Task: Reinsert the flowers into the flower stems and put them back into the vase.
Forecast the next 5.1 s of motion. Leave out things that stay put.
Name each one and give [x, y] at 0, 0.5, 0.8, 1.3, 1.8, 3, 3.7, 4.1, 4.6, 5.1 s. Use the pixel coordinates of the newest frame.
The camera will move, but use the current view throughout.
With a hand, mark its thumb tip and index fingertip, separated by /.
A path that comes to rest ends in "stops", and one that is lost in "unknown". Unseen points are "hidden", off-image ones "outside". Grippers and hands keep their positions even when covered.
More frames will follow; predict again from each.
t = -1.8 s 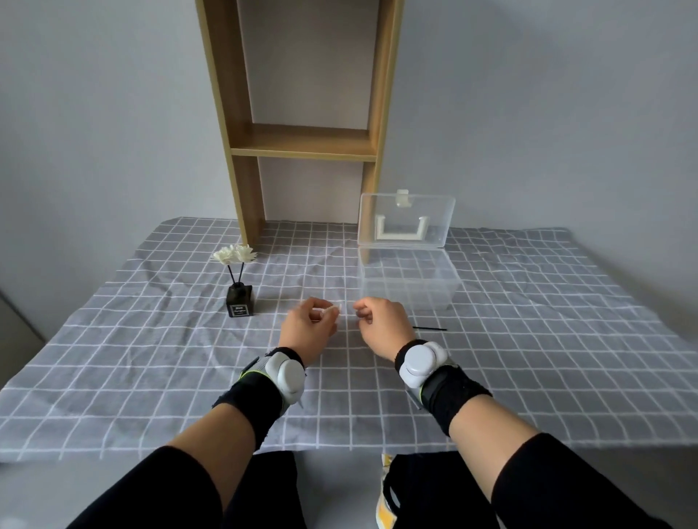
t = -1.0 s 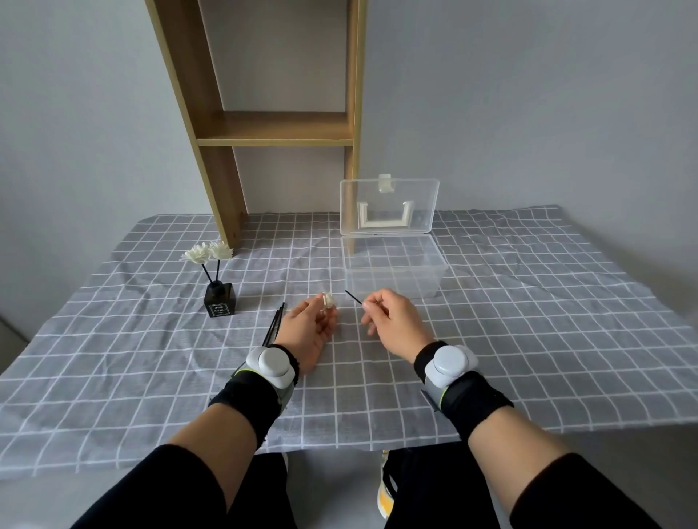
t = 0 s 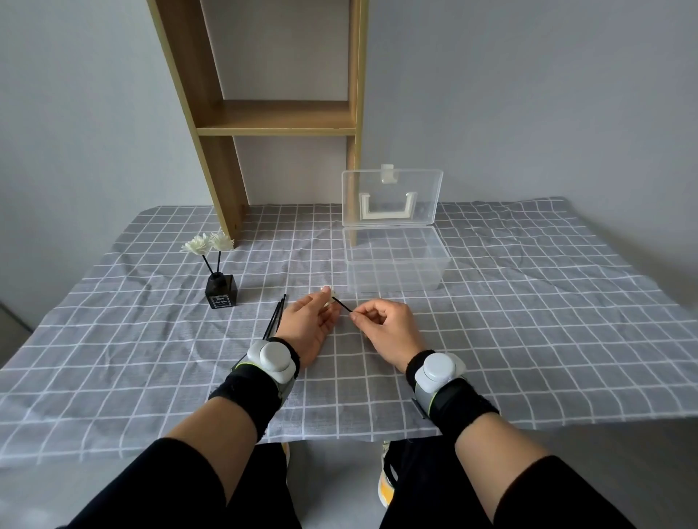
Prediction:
white flower head: [326, 291] [329, 289] [329, 288] [330, 289] [329, 289] [292, 272] [266, 211] [232, 211] [225, 207] [214, 237]
single black flower stem: [347, 308] [346, 308] [347, 306] [348, 306] [345, 308] [315, 288] [244, 250] [220, 246] [217, 244] [213, 261]
left hand: [331, 289]/[333, 296] [332, 292]/[332, 290] [333, 292]/[333, 292] [335, 291]/[331, 294] [335, 290]/[332, 292] [317, 297]/[319, 296] [221, 289]/[190, 276] [236, 297]/[205, 268] [236, 296]/[209, 270] [234, 296]/[217, 274]
right hand: [354, 315]/[353, 316] [354, 312]/[353, 319] [356, 307]/[356, 320] [354, 312]/[355, 320] [352, 313]/[352, 326] [322, 296]/[316, 298] [254, 243]/[252, 249] [228, 238]/[230, 247] [220, 239]/[227, 250] [215, 267]/[220, 275]

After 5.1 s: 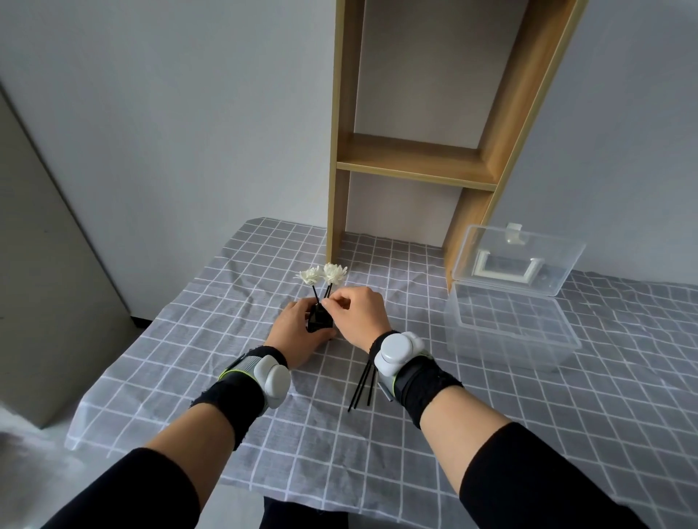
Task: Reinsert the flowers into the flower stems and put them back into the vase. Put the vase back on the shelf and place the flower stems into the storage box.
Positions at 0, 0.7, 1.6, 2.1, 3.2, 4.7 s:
white flower head: [336, 273] [347, 276] [441, 117] [455, 57] [460, 78] [460, 78]
single black flower stem: [327, 294] [335, 295] [422, 148] [440, 88] [443, 105] [443, 105]
black vase with white flowers: [318, 317] [323, 318] [406, 191] [425, 128] [426, 143] [426, 143]
left hand: [335, 331]/[319, 303] [334, 335]/[328, 308] [419, 205]/[408, 181] [437, 133]/[424, 119] [429, 147]/[416, 143] [392, 366]/[378, 371]
right hand: [325, 299]/[327, 308] [335, 307]/[334, 307] [423, 212]/[421, 195] [465, 150]/[458, 156] [473, 162]/[455, 159] [408, 360]/[402, 347]

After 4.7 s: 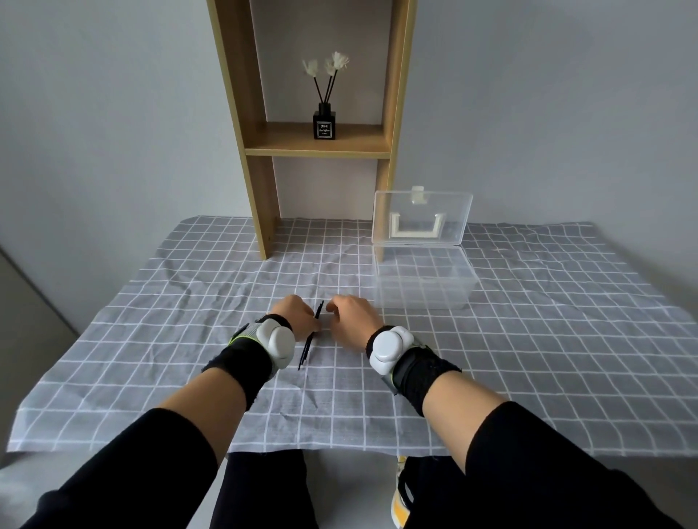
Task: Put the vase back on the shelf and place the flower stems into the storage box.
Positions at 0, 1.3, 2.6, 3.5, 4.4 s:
bunch of black stems: [311, 335] [408, 260] [420, 276] hidden hidden
clear plastic storage box: [422, 261] [422, 261] [421, 270] [419, 273] [445, 219]
left hand: [322, 326]/[309, 332] [383, 224]/[367, 215] [396, 240]/[393, 242] [387, 264]/[390, 262] [430, 217]/[426, 210]
right hand: [335, 317]/[331, 309] [431, 260]/[421, 262] [444, 224]/[445, 238] [424, 285]/[439, 267] [448, 228]/[463, 209]

